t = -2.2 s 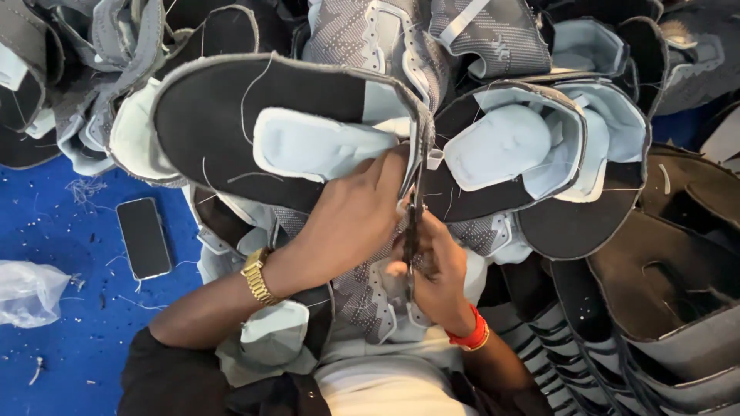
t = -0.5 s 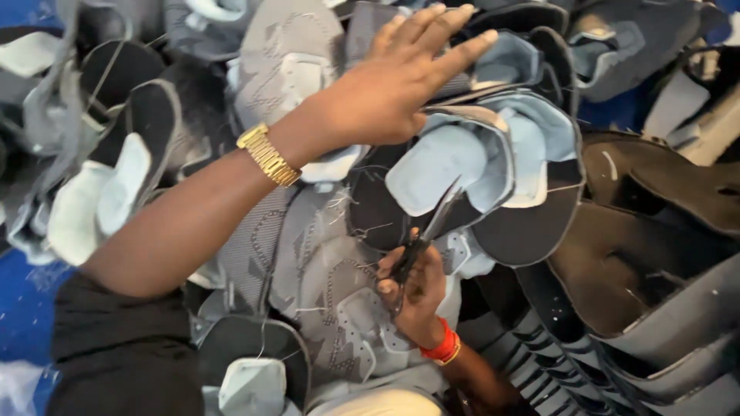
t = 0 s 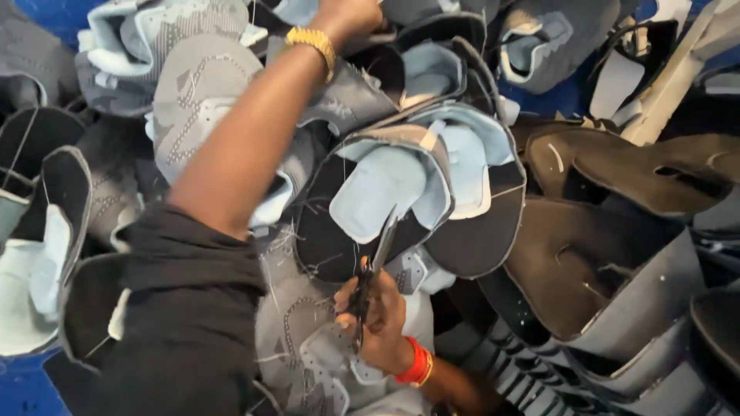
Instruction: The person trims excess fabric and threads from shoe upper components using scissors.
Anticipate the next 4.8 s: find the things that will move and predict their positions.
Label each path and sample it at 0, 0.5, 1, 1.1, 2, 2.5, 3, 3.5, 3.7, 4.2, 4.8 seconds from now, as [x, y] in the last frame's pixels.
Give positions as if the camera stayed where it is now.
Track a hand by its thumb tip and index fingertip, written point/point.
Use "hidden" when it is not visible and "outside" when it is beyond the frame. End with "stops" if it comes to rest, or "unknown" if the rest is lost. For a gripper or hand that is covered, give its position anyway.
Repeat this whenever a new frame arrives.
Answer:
black-handled scissors: [373, 268] [378, 266] [396, 182] [384, 129] [389, 250] [344, 301] [350, 305] [333, 306] [323, 304] stops
grey shoe upper with black lining: hidden hidden [173, 67] [175, 70] [227, 190] [230, 232] [243, 223] [243, 221] [246, 222] [243, 222] [220, 238]
right hand: [337, 321]/[367, 261] [345, 314]/[374, 259] [430, 219]/[378, 176] [428, 155]/[373, 142] [370, 323]/[371, 247] [365, 377]/[348, 287] [391, 365]/[346, 295] [385, 347]/[334, 311] [367, 359]/[329, 307] [375, 343]/[322, 304] [371, 347]/[325, 296]

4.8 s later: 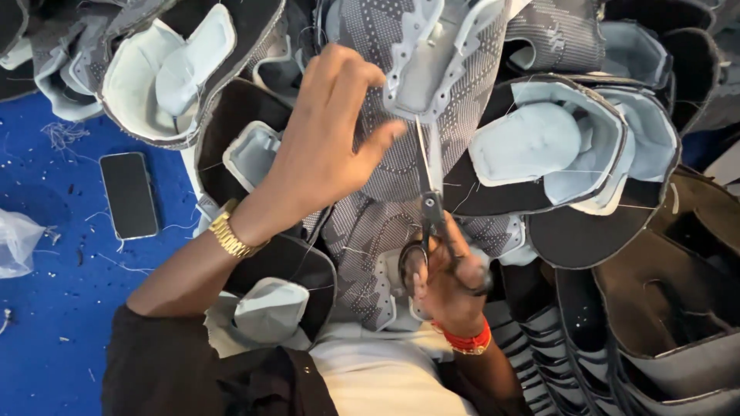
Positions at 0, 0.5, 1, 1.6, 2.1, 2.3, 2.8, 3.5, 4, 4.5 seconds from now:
black-handled scissors: [431, 208] [415, 199] [409, 192] [447, 180] [438, 197] [471, 195] [427, 215] [413, 212] [410, 202] [404, 193]
grey shoe upper with black lining: [422, 81] [412, 82] [408, 78] [432, 62] [433, 51] [431, 57] [433, 88] stops
left hand: [395, 96]/[376, 93] [380, 105]/[359, 102] [377, 108]/[356, 105] [335, 35]/[319, 24] [422, 51]/outside [427, 150]/[464, 121] [389, 158]/[397, 130] [367, 139]/[367, 131] [370, 128]/[369, 122] [355, 126]/[367, 105]
right hand: [470, 260]/[424, 203] [461, 250]/[408, 200] [458, 244]/[405, 196] [423, 231]/[444, 180] [403, 237]/[435, 196] [426, 236]/[468, 201] [432, 280]/[432, 209] [458, 262]/[421, 218] [450, 256]/[417, 212] [446, 245]/[416, 204]

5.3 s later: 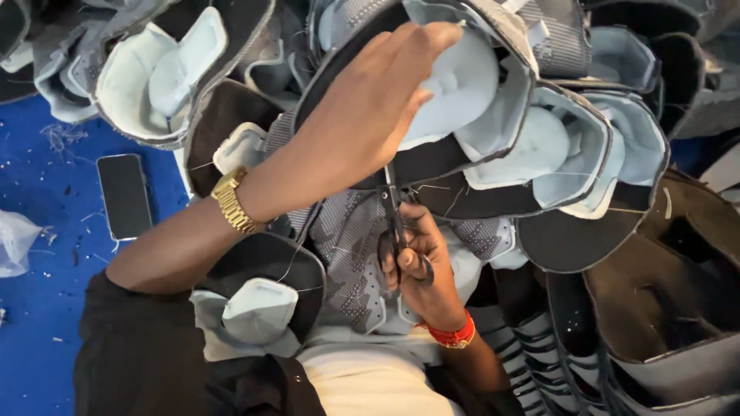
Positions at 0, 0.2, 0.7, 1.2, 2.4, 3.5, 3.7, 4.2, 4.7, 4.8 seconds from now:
black-handled scissors: [391, 202] [397, 217] [440, 182] [439, 175] [453, 173] [452, 166] [448, 159] [458, 170] [455, 162] [453, 160]
left hand: [429, 90]/[439, 56] [436, 108]/[452, 67] [429, 85]/[426, 73] [426, 94]/[429, 84] [442, 64]/[440, 56] [431, 79]/[444, 54] [431, 78]/[444, 55] [430, 82]/[440, 58] stops
right hand: [412, 257]/[400, 209] [417, 277]/[406, 226] [477, 243]/[442, 197] [473, 234]/[439, 190] [481, 231]/[455, 183] [486, 217]/[451, 177] [478, 214]/[449, 175] [502, 222]/[468, 179] [491, 209]/[459, 175] [490, 209]/[461, 177]

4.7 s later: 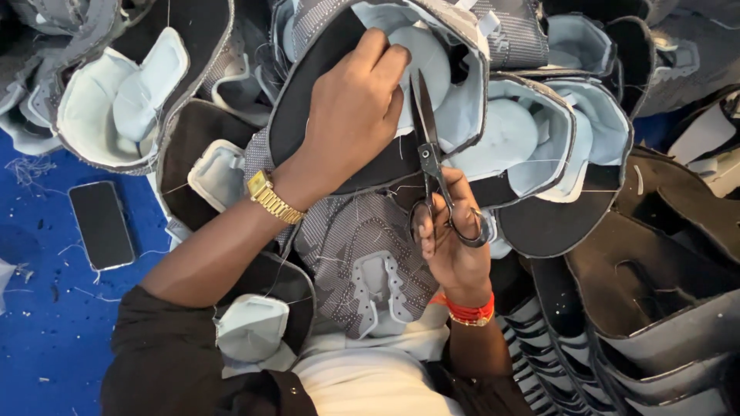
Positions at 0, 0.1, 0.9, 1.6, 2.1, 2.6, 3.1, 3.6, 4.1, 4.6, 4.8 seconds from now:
black-handled scissors: [429, 161] [427, 159] [446, 163] [417, 163] [414, 169] [421, 169] [420, 174] [420, 174] [416, 168] [455, 186] [468, 197]
grey shoe upper with black lining: [385, 92] [382, 92] [381, 95] [380, 91] [381, 91] [379, 92] [394, 107] [402, 127] [409, 130] [417, 137] [422, 131]
left hand: [397, 85]/[401, 62] [396, 88]/[400, 65] [393, 91]/[399, 66] [380, 78]/[387, 57] [385, 71]/[384, 56] [380, 72]/[381, 62] [398, 160]/[416, 107] [390, 174]/[398, 95] [386, 205]/[379, 174] [390, 150]/[415, 64] [383, 152]/[437, 76]
right hand: [467, 204]/[435, 174] [467, 205]/[437, 175] [463, 221]/[442, 180] [465, 205]/[429, 178] [447, 216]/[421, 182] [432, 224]/[417, 186] [409, 217]/[421, 187] [405, 213]/[424, 187] [399, 209]/[419, 185] [410, 223]/[448, 204] [437, 220]/[470, 200]

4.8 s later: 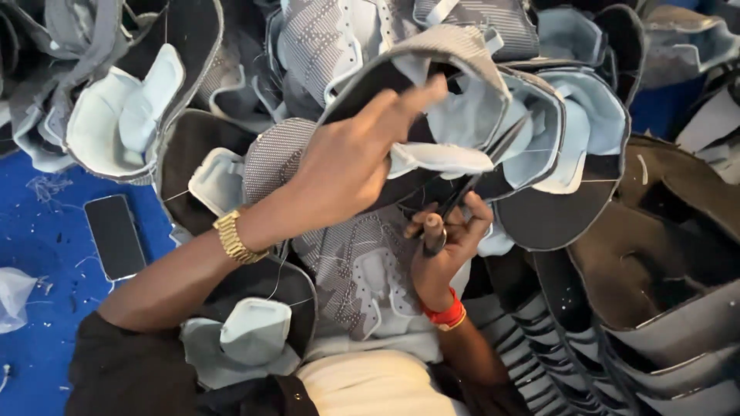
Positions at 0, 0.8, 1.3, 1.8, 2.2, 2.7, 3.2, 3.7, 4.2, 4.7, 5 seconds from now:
black-handled scissors: [465, 188] [445, 183] [405, 218] [418, 246] [399, 258] [400, 259] [406, 252] [385, 235] [376, 238] [376, 250] [372, 241]
grey shoe upper with black lining: [410, 121] [377, 110] [385, 114] [385, 119] [388, 123] [388, 123] [388, 124] [393, 127] [389, 124] [391, 120] [396, 122]
left hand: [373, 144]/[421, 64] [349, 231]/[365, 140] [351, 198]/[375, 168] [369, 192]/[371, 184] [367, 182]/[361, 177] [366, 184]/[357, 176] [360, 190]/[327, 132] [358, 192]/[321, 114] [369, 170]/[316, 115] [367, 177]/[329, 126] [369, 179]/[342, 136]
right hand: [433, 213]/[467, 192] [409, 214]/[447, 192] [417, 275]/[418, 227] [439, 305]/[429, 253] [447, 305]/[409, 271] [450, 296]/[413, 269] [444, 295]/[414, 250] [447, 285]/[394, 244] [420, 293]/[385, 247] [415, 311]/[386, 259] [398, 306]/[381, 252]

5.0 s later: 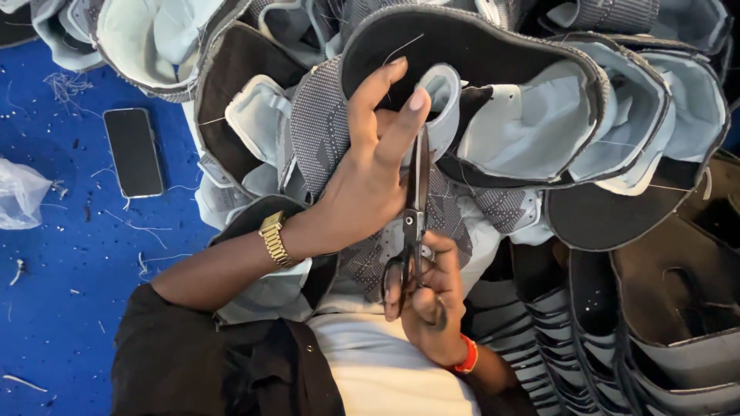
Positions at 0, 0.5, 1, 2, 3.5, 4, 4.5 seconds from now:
black-handled scissors: [413, 223] [417, 220] [455, 204] [511, 214] [511, 205] [513, 201] [508, 185]
grey shoe upper with black lining: [474, 95] [480, 96] [468, 78] outside hidden hidden hidden
left hand: [421, 154]/[414, 104] [432, 161]/[413, 100] [417, 115]/[414, 59] outside unknown
right hand: [435, 298]/[418, 234] [434, 300]/[426, 233] [409, 258]/[446, 210] [456, 234]/[512, 222] [461, 225]/[524, 211] [461, 223]/[520, 207] [461, 218]/[516, 195]

